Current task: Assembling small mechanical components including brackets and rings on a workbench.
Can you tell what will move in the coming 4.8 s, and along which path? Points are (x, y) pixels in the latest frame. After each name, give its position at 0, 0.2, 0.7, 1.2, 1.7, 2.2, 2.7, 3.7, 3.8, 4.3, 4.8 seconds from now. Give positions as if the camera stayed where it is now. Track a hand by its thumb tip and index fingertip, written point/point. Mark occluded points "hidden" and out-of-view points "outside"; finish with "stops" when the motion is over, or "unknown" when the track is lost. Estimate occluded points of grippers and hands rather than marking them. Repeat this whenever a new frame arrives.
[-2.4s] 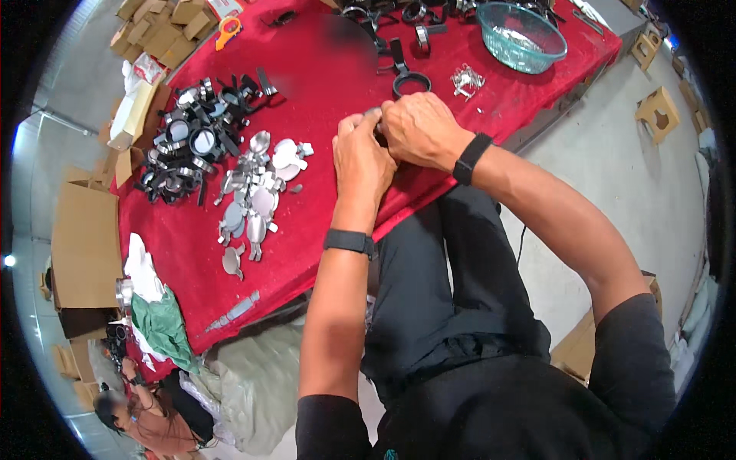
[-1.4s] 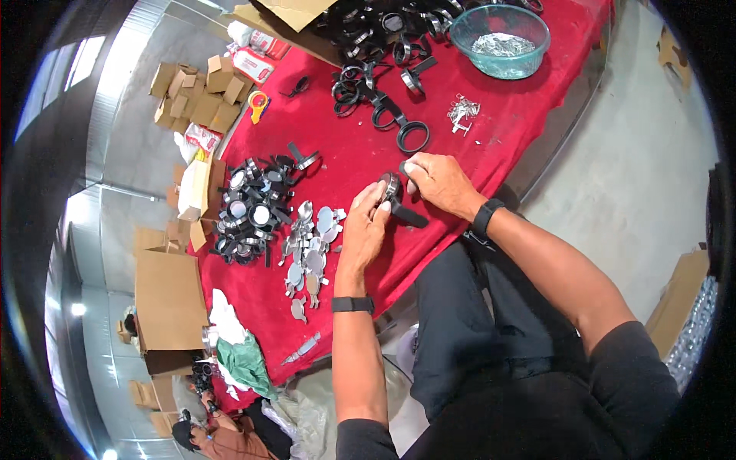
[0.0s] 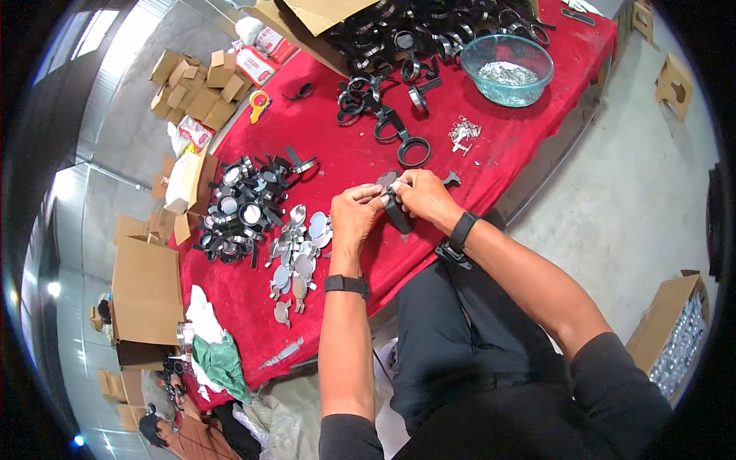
black handled ring with metal lid: (391, 193) (392, 191) (383, 186) (383, 186) (387, 185) (390, 186) (393, 187) (371, 200) (373, 201) (359, 209) (364, 196)
left hand: (384, 198)/(377, 185) (383, 196)/(379, 184) (380, 202)/(374, 189) (378, 202)/(373, 188) (378, 200)/(373, 189) (388, 196)/(380, 182) (391, 197)/(379, 183) (369, 202)/(358, 195) (370, 204)/(360, 197) (334, 187)/(350, 196) (337, 192)/(357, 196)
right hand: (393, 187)/(398, 196) (393, 187)/(395, 196) (389, 189)/(395, 192) (391, 191)/(396, 192) (394, 198)/(391, 190) (394, 187)/(400, 188) (401, 188)/(405, 188) (388, 207)/(388, 190) (383, 221)/(387, 199) (392, 223)/(384, 207) (389, 216)/(387, 199)

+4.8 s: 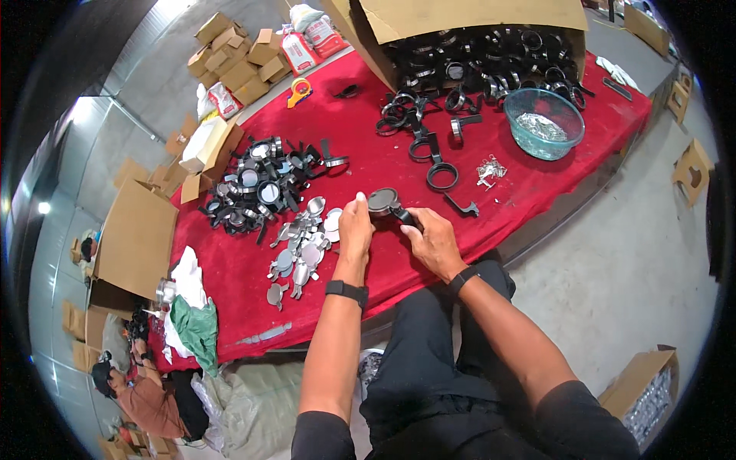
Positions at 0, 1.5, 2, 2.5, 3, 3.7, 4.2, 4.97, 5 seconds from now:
black plastic handle piece: (461, 208) hidden hidden (438, 191) (440, 194) (443, 197) (445, 195) (448, 187) (448, 186)
left hand: (362, 194)/(378, 204) (396, 213)/(394, 196) (399, 215)/(395, 198) (415, 227)/(394, 194) (384, 232)/(371, 205) (264, 211)/(257, 205) outside/(245, 456) (357, 443)/(362, 423) (375, 425)/(381, 398)
right hand: (406, 229)/(408, 213) (397, 207)/(404, 196) (391, 208)/(397, 201) (439, 197)/(445, 194) (438, 200)/(444, 203) (439, 204)/(444, 204) (441, 200)/(444, 199) (446, 190)/(448, 190) (447, 190)/(449, 190)

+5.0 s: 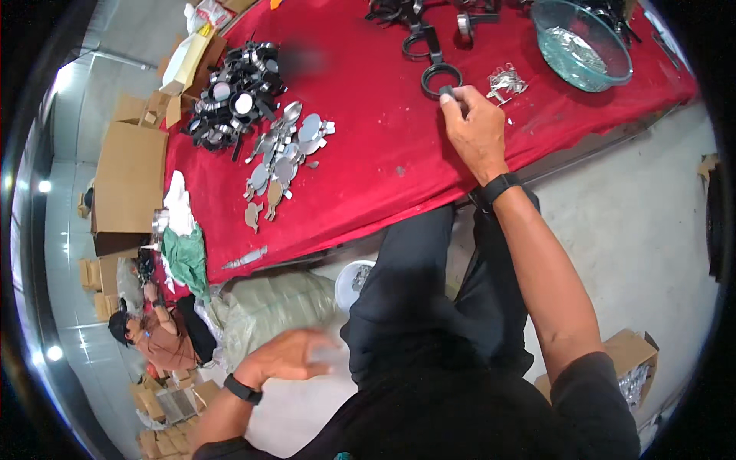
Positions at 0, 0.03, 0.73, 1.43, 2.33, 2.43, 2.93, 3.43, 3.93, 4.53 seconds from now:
black plastic handle piece: (449, 93) (449, 92) (473, 96) hidden hidden hidden (491, 99) stops
black handled ring with steel band: (440, 78) (440, 78) (440, 78) (406, 110) (405, 106) (406, 101) (388, 113) (386, 114) (386, 114) (393, 127)
round metal lid with tab: hidden hidden hidden hidden hidden hidden (259, 176) (391, 141) (460, 118) (409, 98)
left hand: (330, 381)/(338, 356) (345, 367)/(356, 335) (406, 84)/(394, 63) (398, 115)/(395, 120) (292, 171)/(288, 160) (277, 171)/(272, 163) (244, 171)/(245, 166) (391, 163)/(399, 163) (362, 137)/(349, 114) (391, 139)/(381, 127)
right hand: (445, 97)/(449, 97) (447, 97)/(450, 97) (473, 73)/(476, 75) (450, 106)/(427, 71) (436, 125)/(445, 102) (439, 120)/(449, 99) (426, 136)/(433, 109) (398, 188)/(394, 164) (481, 136)/(482, 124) (424, 110)/(428, 98)

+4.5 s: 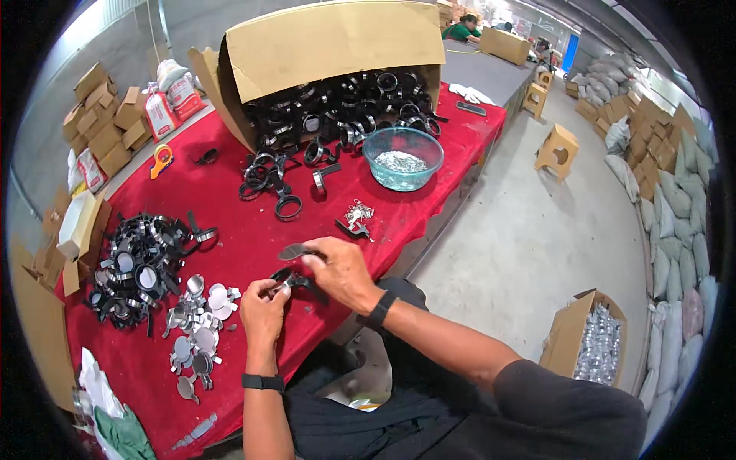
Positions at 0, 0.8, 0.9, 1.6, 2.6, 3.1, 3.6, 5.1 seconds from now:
black handled ring with steel band: (285, 279) (274, 286) (275, 283) (272, 288) (277, 285) (271, 276) (273, 285) (274, 281)
round metal lid with tab: (293, 252) (273, 275) (275, 274) (273, 276) (281, 282) (269, 272) stops
left hand: (284, 292)/(272, 285) (285, 282)/(271, 272) (284, 285)/(270, 275) (278, 291)/(266, 275) (264, 295)/(257, 283) (263, 286)/(241, 268) (286, 306)/(265, 277) (294, 300)/(271, 272)
right hand: (307, 258)/(307, 247) (293, 273)/(289, 269) (292, 275)/(290, 270) (287, 280)/(284, 276) (294, 277)/(289, 271) (277, 267)/(279, 277) (300, 260)/(298, 265) (302, 273)/(293, 265)

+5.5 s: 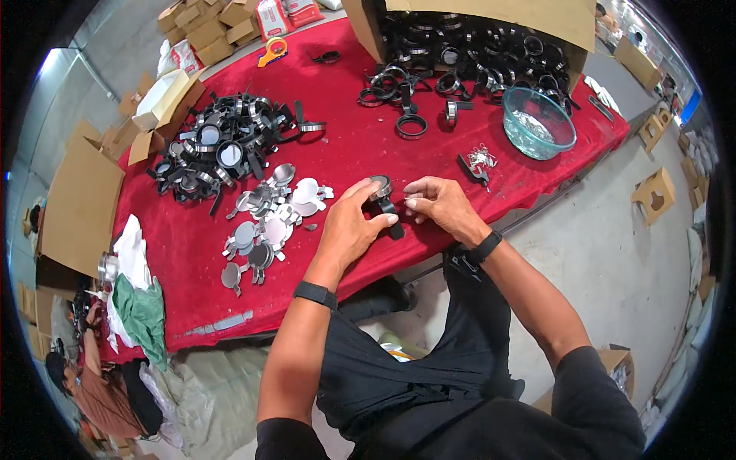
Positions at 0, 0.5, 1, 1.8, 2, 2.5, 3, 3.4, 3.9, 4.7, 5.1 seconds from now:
right hand: (409, 200)/(403, 193) (416, 191)/(422, 194) (417, 192)/(410, 190) (399, 197)/(387, 189) (400, 194)/(389, 184) (394, 194)/(391, 181) (391, 198)/(394, 190) (401, 195)/(404, 194) (414, 243)/(407, 233) (481, 160)/(482, 154) (493, 162)/(492, 158)

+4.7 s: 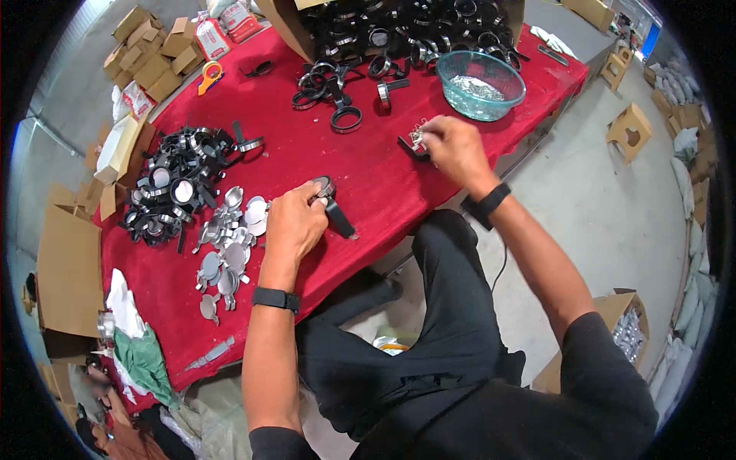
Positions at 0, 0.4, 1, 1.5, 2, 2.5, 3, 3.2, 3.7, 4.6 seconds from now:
right hand: (425, 137)/(425, 131) (443, 135)/(441, 131) (453, 129)/(453, 125) (367, 173)/(363, 175) (334, 189)/(336, 196) (330, 189)/(334, 198) stops

